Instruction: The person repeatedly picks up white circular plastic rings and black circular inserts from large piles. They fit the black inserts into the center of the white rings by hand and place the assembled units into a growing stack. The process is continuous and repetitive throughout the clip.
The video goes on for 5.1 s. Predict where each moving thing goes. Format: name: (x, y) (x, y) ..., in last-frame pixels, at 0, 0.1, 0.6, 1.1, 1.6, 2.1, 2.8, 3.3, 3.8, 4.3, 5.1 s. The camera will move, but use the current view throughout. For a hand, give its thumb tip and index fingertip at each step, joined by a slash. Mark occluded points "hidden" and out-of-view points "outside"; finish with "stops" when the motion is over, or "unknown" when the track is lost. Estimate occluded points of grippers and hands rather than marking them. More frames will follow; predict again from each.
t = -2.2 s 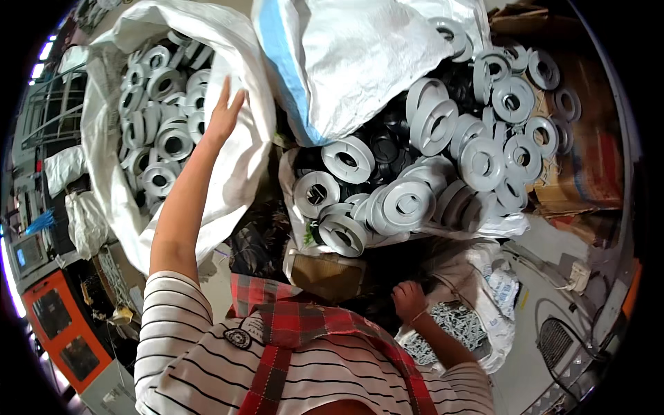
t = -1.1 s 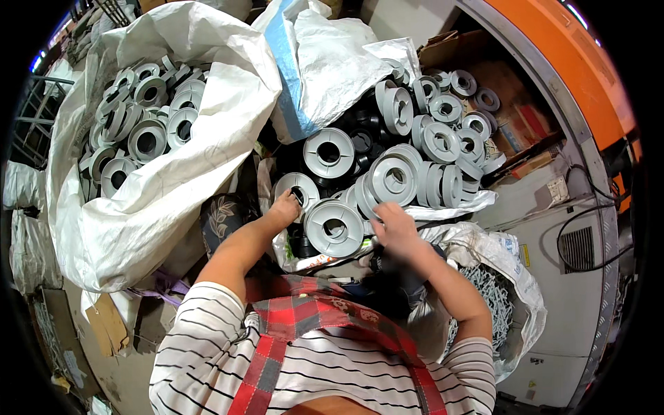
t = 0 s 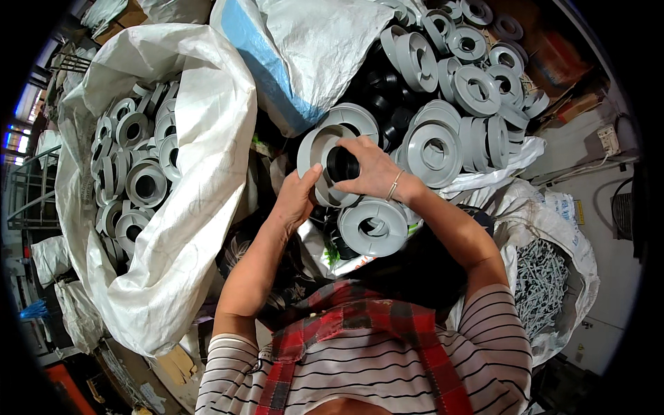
light grey plastic ring: (327, 165) (326, 169) (321, 165) (311, 183) (318, 197) (318, 197) (318, 197) (318, 197) (318, 197) (318, 197) hidden
light grey plastic ring: (351, 127) (351, 127) (351, 127) (347, 135) (311, 158) (337, 162) (332, 173) (309, 161) (307, 182) stops
light grey plastic ring: (372, 226) (372, 226) (372, 226) (372, 226) (372, 226) (372, 226) (372, 226) (372, 226) (375, 226) (375, 224) (338, 179)
black round insert: hidden hidden hidden hidden (390, 87) (351, 154) (347, 171) (330, 179) (313, 187) (313, 187) hidden
black round insert: hidden hidden hidden hidden hidden hidden hidden hidden hidden (352, 127) (354, 180)
left hand: (316, 164)/(326, 161) (315, 168)/(325, 166) (321, 173)/(326, 168) (342, 203)/(326, 157) (316, 158)/(318, 165) (319, 154)/(336, 156) (323, 171)/(332, 170) (329, 198)/(308, 165) (359, 248)/(367, 222) (358, 241)/(370, 228) (326, 175)/(337, 177)
right hand: (344, 184)/(341, 142) (344, 191)/(336, 149) (335, 178)/(351, 171) (360, 125)/(371, 117) (381, 109)/(385, 93) (354, 138)/(361, 139) (341, 185)/(345, 153) (348, 159)/(357, 152) (342, 166)/(320, 149) (349, 132)/(360, 121) (361, 199)/(347, 159)

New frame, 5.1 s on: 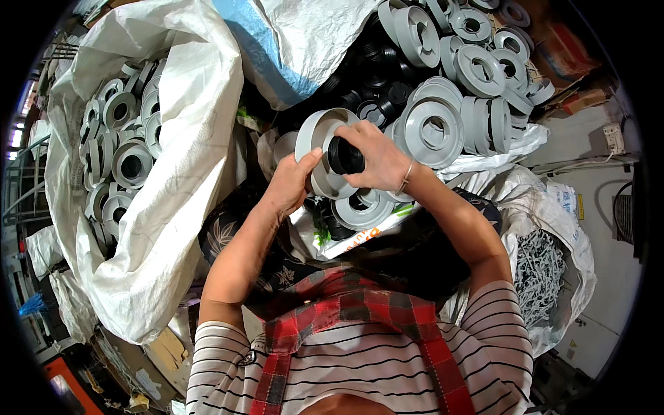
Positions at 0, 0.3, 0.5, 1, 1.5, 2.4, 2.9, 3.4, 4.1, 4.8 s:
light grey plastic ring: (328, 153) (330, 161) (334, 158) (327, 141) (302, 141) (302, 129) (302, 129) (302, 129) (302, 129) hidden
light grey plastic ring: (434, 133) (434, 133) (434, 133) (434, 133) (430, 133) (286, 126) (326, 128) (337, 140) (330, 123) (299, 114)
light grey plastic ring: hidden hidden hidden hidden hidden (435, 110) (435, 110) (435, 110) (435, 110) (344, 127)
black round insert: (345, 155) (344, 163) (348, 161) (341, 142) (305, 139) hidden hidden hidden hidden hidden
black round insert: hidden hidden hidden hidden hidden (341, 85) (347, 125) (351, 143) (346, 130) hidden
left hand: (315, 148)/(327, 151) (312, 147)/(327, 154) (320, 151)/(335, 154) (324, 152)/(329, 145) (327, 181)/(309, 142) (285, 118)/(293, 118) (317, 132)/(325, 127) (322, 134)/(334, 138) (339, 155)/(330, 138) (313, 127)/(324, 122)
right hand: (353, 176)/(338, 132) (363, 181)/(331, 151) (355, 181)/(338, 138) (346, 160)/(359, 160) (429, 120)/(428, 95) (336, 87)/(345, 94) (358, 138)/(355, 112) (366, 165)/(346, 122) (355, 128)/(356, 156) (386, 75)/(396, 82)

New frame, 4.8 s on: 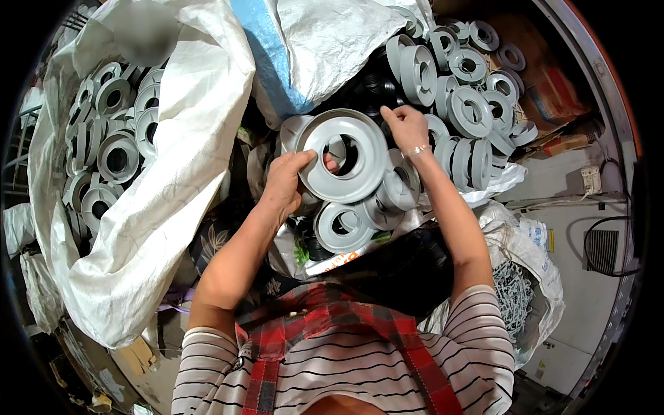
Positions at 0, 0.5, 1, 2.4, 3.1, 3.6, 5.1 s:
light grey plastic ring: (341, 156) (322, 142) (340, 158) (334, 126) stops
light grey plastic ring: (418, 75) (418, 75) (418, 75) (347, 118) (357, 131) (365, 138) (380, 156)
black round insert: hidden (362, 111) (357, 162) hidden hidden hidden hidden
black round insert: hidden hidden hidden hidden (363, 127) (378, 136) (393, 160)
left hand: (314, 152)/(323, 148) (320, 138)/(325, 137) (332, 155)/(335, 152) (309, 133)/(315, 126) (338, 126)/(351, 124) (345, 134)/(361, 133) (368, 141)/(378, 145)
right hand: (386, 111)/(394, 117) (371, 133)/(378, 115) (356, 183)/(357, 138) (380, 82)/(381, 87) (364, 118)/(368, 107) (377, 160)/(375, 109) (407, 171)/(382, 150)

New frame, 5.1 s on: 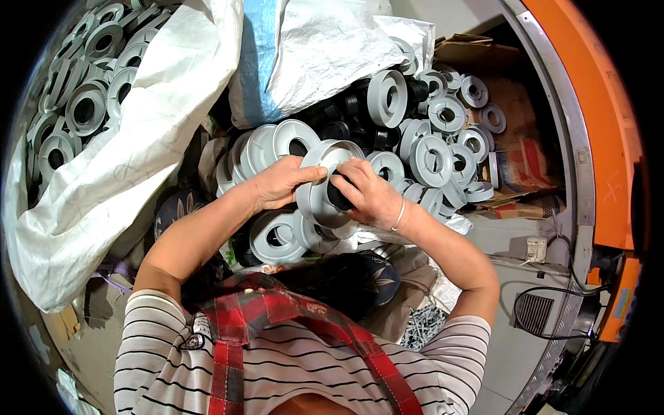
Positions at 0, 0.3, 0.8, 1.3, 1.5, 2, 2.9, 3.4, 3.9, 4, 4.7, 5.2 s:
light grey plastic ring: (330, 183) (331, 175) (331, 155) (328, 147) (324, 143) (306, 134) hidden hidden (337, 147) stops
light grey plastic ring: (387, 99) (387, 99) (387, 99) (387, 99) (387, 99) (391, 91) (313, 125) (338, 137) (340, 158) (340, 157) (325, 109) (340, 113)
light grey plastic ring: (432, 161) (432, 161) (432, 161) (432, 161) (432, 161) (432, 161) (432, 161) (432, 161) (432, 161) (432, 161) (433, 160) (354, 111)
black round insert: (341, 191) (346, 181) (350, 158) (344, 152) (341, 150) (308, 134) hidden hidden hidden hidden hidden hidden
black round insert: hidden hidden hidden hidden hidden hidden (353, 105) (359, 138) (356, 165) (355, 163) (324, 105) hidden
left hand: (322, 168)/(331, 172) (324, 158)/(335, 161) (327, 162)/(335, 153) (329, 168)/(326, 146) (328, 168)/(322, 141) (326, 163)/(318, 133) (325, 123)/(323, 120) (330, 135)/(339, 138) (334, 151)/(347, 152) (334, 156)/(345, 156) (337, 155)/(344, 117) (345, 108)/(348, 110)
right hand: (352, 204)/(333, 180) (351, 199)/(342, 162) (339, 177)/(354, 139) (338, 177)/(354, 153) (335, 174)/(351, 151) (362, 116)/(385, 101) (354, 116)/(365, 110) (349, 158)/(368, 117) (360, 184)/(358, 142) (354, 176)/(363, 141) (411, 166)/(429, 159) (379, 128)/(394, 126)

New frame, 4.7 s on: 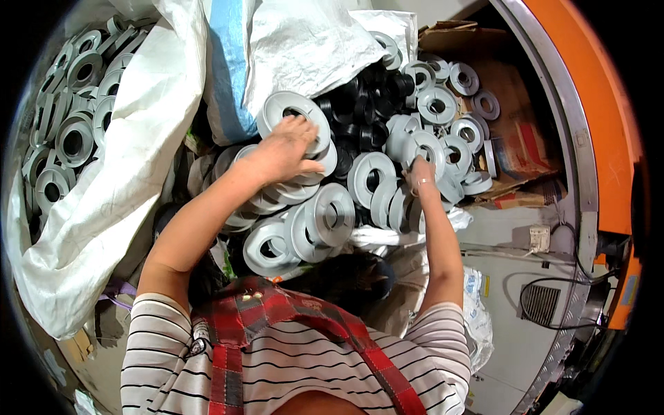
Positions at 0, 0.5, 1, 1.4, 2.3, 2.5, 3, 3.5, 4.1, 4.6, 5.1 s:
light grey plastic ring: (294, 123) (307, 127) (325, 132) stops
light grey plastic ring: (423, 156) (325, 121) (335, 133) (336, 148) (282, 99) (287, 99) stops
light grey plastic ring: hidden hidden hidden hidden (416, 155) (437, 136) (307, 102) (333, 135) (329, 157) (330, 155) (334, 131)
black round insert: (294, 117) hidden hidden hidden (324, 129) stops
black round insert: hidden (372, 119) (356, 137) (352, 154) (278, 96) (287, 95) stops
black round insert: hidden hidden hidden hidden hidden hidden (364, 104) (353, 142) (348, 165) (354, 162) (353, 142)
left hand: (317, 165)/(321, 124) (318, 117)/(323, 117) (329, 121)/(341, 127) (332, 140)/(342, 141) (315, 129)/(308, 97) (331, 122)/(327, 97) (307, 100)/(314, 106) (330, 126)/(341, 129) (330, 132)/(341, 140) (331, 137)/(342, 144) (341, 144)/(344, 141)
right hand: (402, 163)/(420, 154) (363, 129)/(380, 124) (363, 131)/(367, 117) (354, 176)/(355, 127) (421, 154)/(429, 164) (457, 137)/(444, 140) (359, 111)/(368, 115) (350, 163)/(358, 115) (359, 180)/(344, 149) (351, 184)/(358, 142) (353, 157)/(363, 145)

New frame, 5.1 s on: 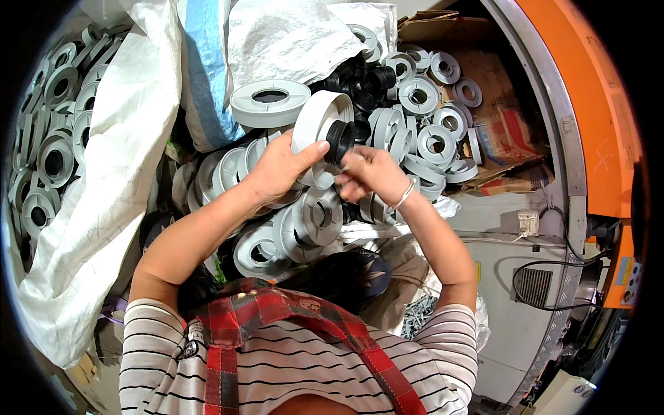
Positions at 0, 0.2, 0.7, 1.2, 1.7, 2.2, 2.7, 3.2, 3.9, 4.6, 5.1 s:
light grey plastic ring: (322, 136) (327, 130) (271, 81) (257, 90) (257, 90) (257, 90) (257, 90) (257, 90) (257, 90) (257, 90) hidden
light grey plastic ring: hidden hidden (401, 142) (310, 127) (321, 133) (324, 145) (322, 75) (245, 78) stops
light grey plastic ring: hidden hidden hidden hidden hidden hidden hidden (387, 106) (306, 125) (315, 137) (251, 64)
black round insert: (339, 141) (340, 138) (260, 79) (254, 88) (254, 88) (254, 88) (254, 88) hidden hidden hidden hidden
black round insert: hidden hidden hidden (356, 122) (344, 131) (339, 149) (289, 108) (243, 76) (243, 76) (243, 76) hidden
black round insert: hidden hidden hidden hidden hidden hidden hidden hidden (355, 97) (336, 138) (251, 58)
left hand: (327, 145)/(330, 141) (329, 150)/(327, 141) (300, 115)/(301, 70) (320, 119)/(322, 125) (316, 122)/(326, 124) (318, 135)/(328, 132) (313, 130)/(301, 73) (311, 119)/(304, 85) (306, 119)/(312, 119) (313, 139)/(320, 134) (280, 94)/(266, 53)
right hand: (340, 157)/(348, 144) (338, 168)/(345, 168) (396, 144)/(409, 147) (350, 128)/(359, 112) (355, 120)/(360, 119) (341, 169)/(342, 120) (360, 114)/(362, 119) (419, 103)/(403, 100) (365, 94)/(368, 92) (334, 148)/(339, 126) (401, 170)/(417, 180)

